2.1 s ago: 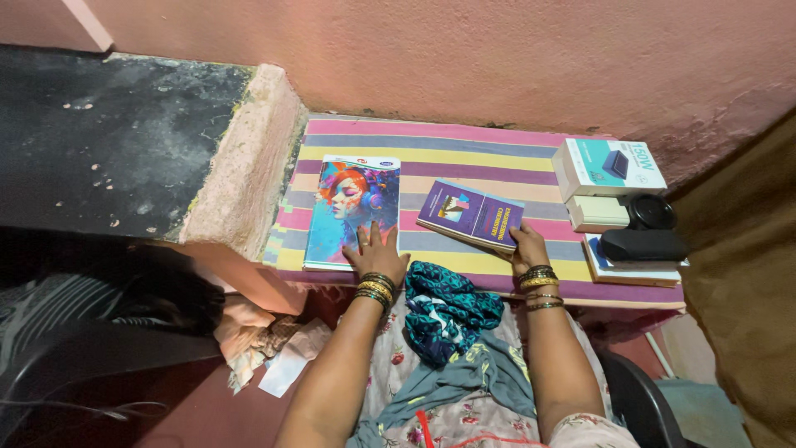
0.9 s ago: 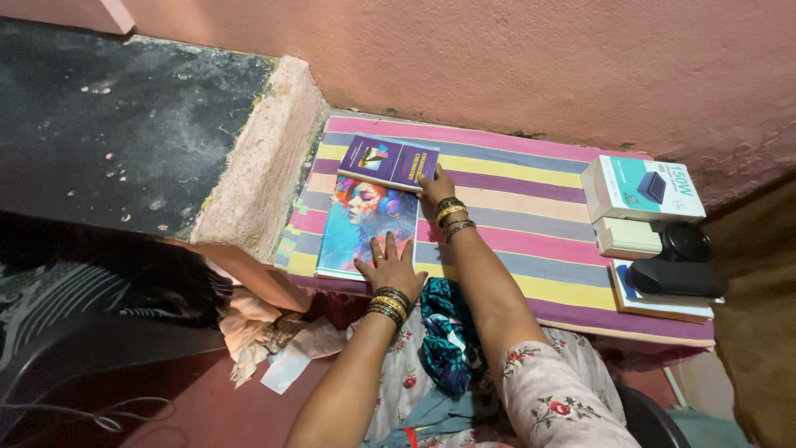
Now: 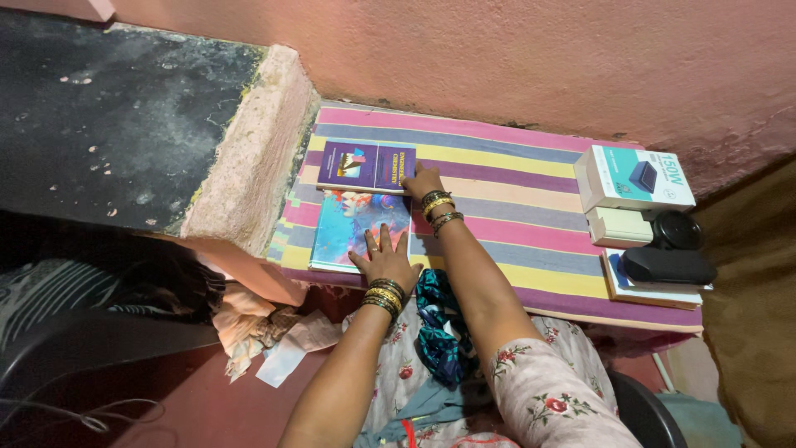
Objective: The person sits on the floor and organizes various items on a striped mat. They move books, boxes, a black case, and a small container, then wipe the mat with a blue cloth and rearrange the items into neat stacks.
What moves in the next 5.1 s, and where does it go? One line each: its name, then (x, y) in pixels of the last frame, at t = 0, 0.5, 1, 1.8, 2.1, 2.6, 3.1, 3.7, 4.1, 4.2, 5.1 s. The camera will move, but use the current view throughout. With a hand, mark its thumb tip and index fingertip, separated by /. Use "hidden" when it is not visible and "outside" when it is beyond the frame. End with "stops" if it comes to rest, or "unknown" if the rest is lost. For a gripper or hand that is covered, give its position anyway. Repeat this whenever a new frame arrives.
small cream box: (621, 228) (621, 228) (621, 228) (621, 228) (621, 228) (621, 228) (621, 228) (619, 233) (488, 230) (463, 234) (336, 209)
right hand: (403, 179)/(418, 165) (411, 196)/(429, 183) (446, 247)/(451, 231) (389, 204)/(387, 182) (400, 199)/(391, 183) (401, 209)/(400, 183) (495, 252)/(499, 236) (601, 229)/(603, 226) (489, 248)/(493, 237) (469, 253)/(466, 228) (338, 231)/(340, 189)

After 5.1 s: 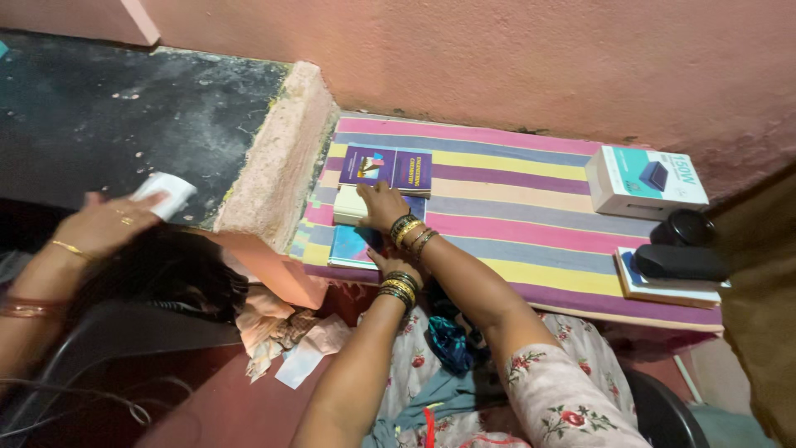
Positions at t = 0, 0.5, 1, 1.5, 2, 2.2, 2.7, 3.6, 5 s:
round black container: (684, 229) (684, 229) (684, 229) (684, 229) (677, 236) (674, 238) (565, 224) (405, 198) (403, 203)
right hand: (357, 226)/(360, 186) (364, 220)/(358, 194) (364, 217)/(360, 189) (424, 196)/(432, 172) (668, 216)/(717, 204) (662, 226)/(713, 215) (549, 226)/(582, 202) (396, 215)/(401, 180) (717, 277)/(732, 273)

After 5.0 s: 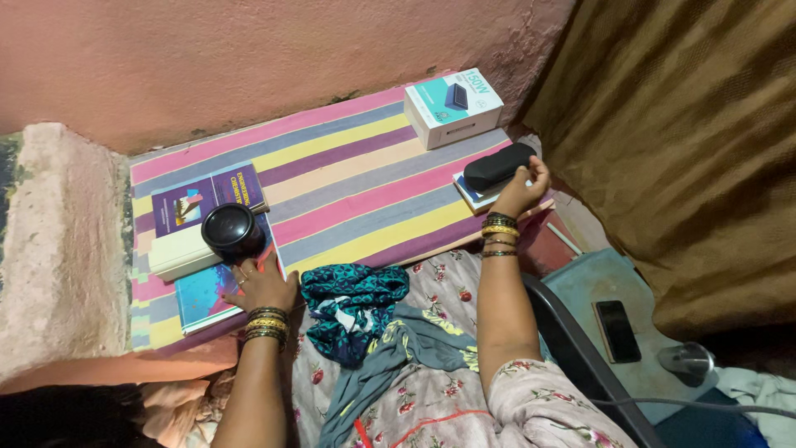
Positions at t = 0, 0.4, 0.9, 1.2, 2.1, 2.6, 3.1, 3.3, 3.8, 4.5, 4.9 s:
black glasses case: (500, 165) (500, 165) (499, 167) (480, 167) (446, 175) (338, 182) (159, 238) (127, 262) (180, 193) (315, 193) (331, 196)
white and blue cable box: (488, 190) (488, 190) (494, 189) (475, 189) (434, 188) stops
stack of white and yellow booklets: (488, 202) (493, 202) (495, 199) (478, 199) (456, 198) stops
left hand: (296, 275)/(270, 255) (297, 276)/(271, 257) (298, 276)/(271, 256) (297, 275)/(270, 256) (296, 277)/(271, 255) (295, 271)/(271, 255) (287, 261)/(279, 259) (290, 263)/(282, 259) (293, 270)/(287, 271) stops
right hand: (524, 169)/(532, 160) (531, 161)/(559, 169) (535, 156)/(537, 164) (515, 155)/(517, 168) (456, 191)/(439, 157) (347, 209)/(340, 165) (180, 260)/(147, 221) (148, 287)/(118, 244) (193, 220)/(176, 180) (311, 210)/(318, 179) (408, 181)/(424, 154)

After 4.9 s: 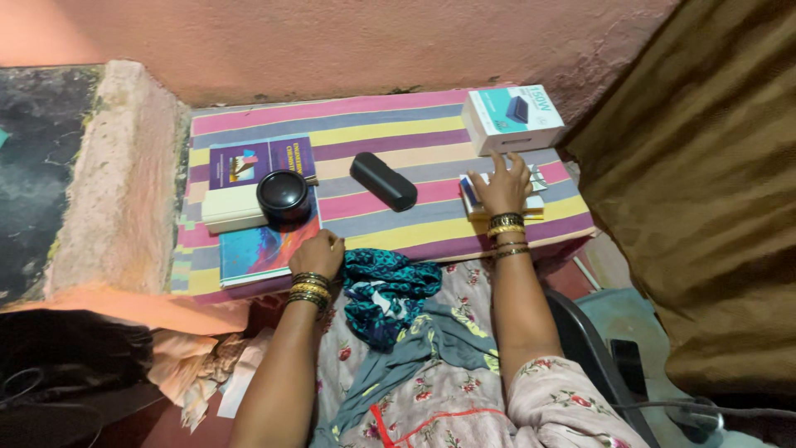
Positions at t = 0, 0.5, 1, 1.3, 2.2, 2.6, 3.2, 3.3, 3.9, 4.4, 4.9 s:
white and blue cable box: (502, 184) (514, 174) (439, 169) (429, 176) stops
stack of white and yellow booklets: (507, 205) (507, 205) (507, 205) (507, 205) (508, 199) (431, 196) (374, 224) (367, 223) (379, 221) (351, 227) (265, 255)
left hand: (341, 240)/(333, 244) (346, 239)/(338, 241) (346, 239)/(338, 240) (346, 240)/(338, 242) (348, 238)/(342, 234) (376, 238)/(337, 196) (349, 239)/(326, 194) (350, 241)/(312, 193) (353, 243)/(333, 212) (319, 247)/(301, 215) (237, 274)/(209, 256)
right hand: (463, 178)/(485, 154) (468, 192)/(476, 172) (424, 200)/(425, 183) (467, 184)/(483, 168) (515, 194)/(528, 189) (453, 195)/(469, 163) (390, 228)/(393, 206) (388, 230)/(392, 204) (387, 229)/(401, 196) (377, 236)/(381, 202) (303, 259)/(317, 211)

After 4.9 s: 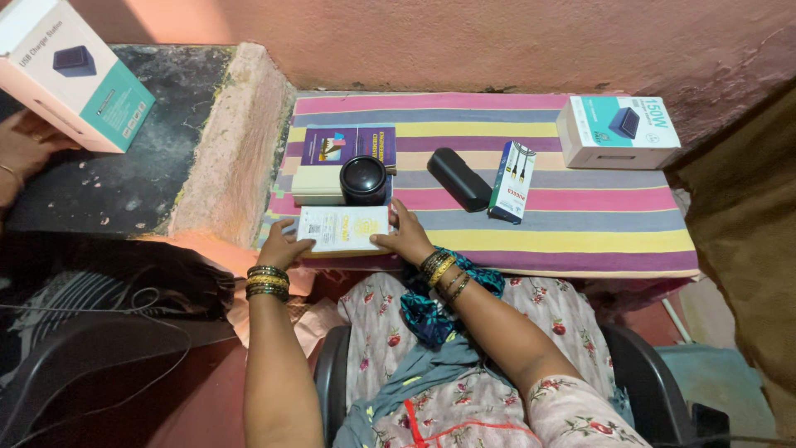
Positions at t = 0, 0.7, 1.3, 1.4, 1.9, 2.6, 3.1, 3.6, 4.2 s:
black glasses case: (459, 178) (459, 178) (433, 192) (430, 190) (346, 213) (403, 187) (336, 219) stops
white and blue cable box: (512, 180) (512, 180) (512, 180) (512, 180) (512, 180) (512, 180) (512, 180) (512, 180) (416, 158)
blue patterned cloth: (438, 302) (438, 302) (438, 297) (439, 301) (436, 308) (440, 304) (449, 316) (438, 306) (448, 304)
left hand: (312, 242)/(292, 221) (305, 231)/(276, 213) (456, 307)/(449, 282) (458, 311)/(452, 285) (475, 314)/(480, 285) (465, 313)/(463, 294) (471, 309)/(475, 287) (467, 311)/(468, 290) (461, 313)/(461, 293)
right hand: (373, 240)/(394, 197) (391, 226)/(395, 198) (429, 220)/(443, 186) (429, 218)/(443, 185) (371, 240)/(353, 206) (411, 220)/(414, 185) (356, 242)/(339, 211) (411, 203)/(416, 174) (433, 201)/(444, 165)

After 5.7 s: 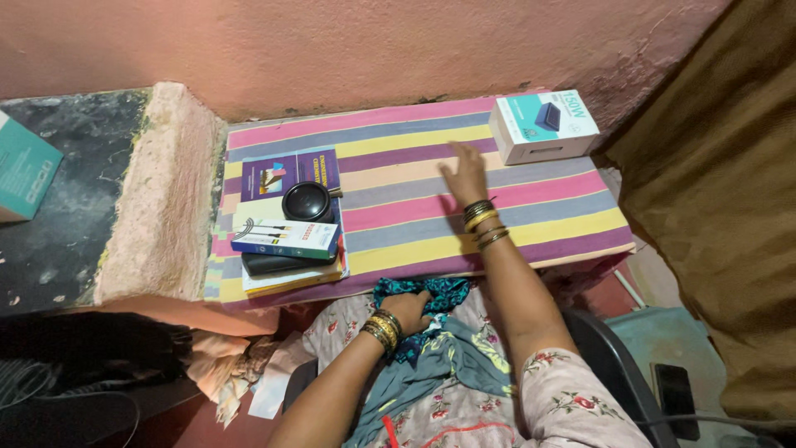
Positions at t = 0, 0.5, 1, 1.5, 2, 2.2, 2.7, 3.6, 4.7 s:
white and teal 150W charger box: (545, 126) (545, 122) (538, 101) (539, 108) (469, 105) (420, 153) (402, 195) (406, 193) (272, 126)
blue patterned cloth: (423, 306) (423, 301) (423, 303) (422, 305) (424, 304) (422, 313) (422, 313) (422, 313) (399, 300)
left hand: (430, 321)/(427, 298) (428, 320)/(424, 298) (429, 320)/(426, 299) (428, 322)/(425, 301) (433, 317)/(431, 298) (429, 280)/(423, 257) (417, 229)/(401, 184) (449, 211)/(434, 164) (429, 321)/(424, 312)
right hand: (439, 167)/(450, 142) (506, 143)/(529, 124) (487, 145)/(532, 128) (505, 137)/(559, 129) (450, 169)/(496, 129) (429, 211)/(452, 156) (423, 242)/(417, 202) (424, 238)/(421, 198) (321, 176)/(328, 120)

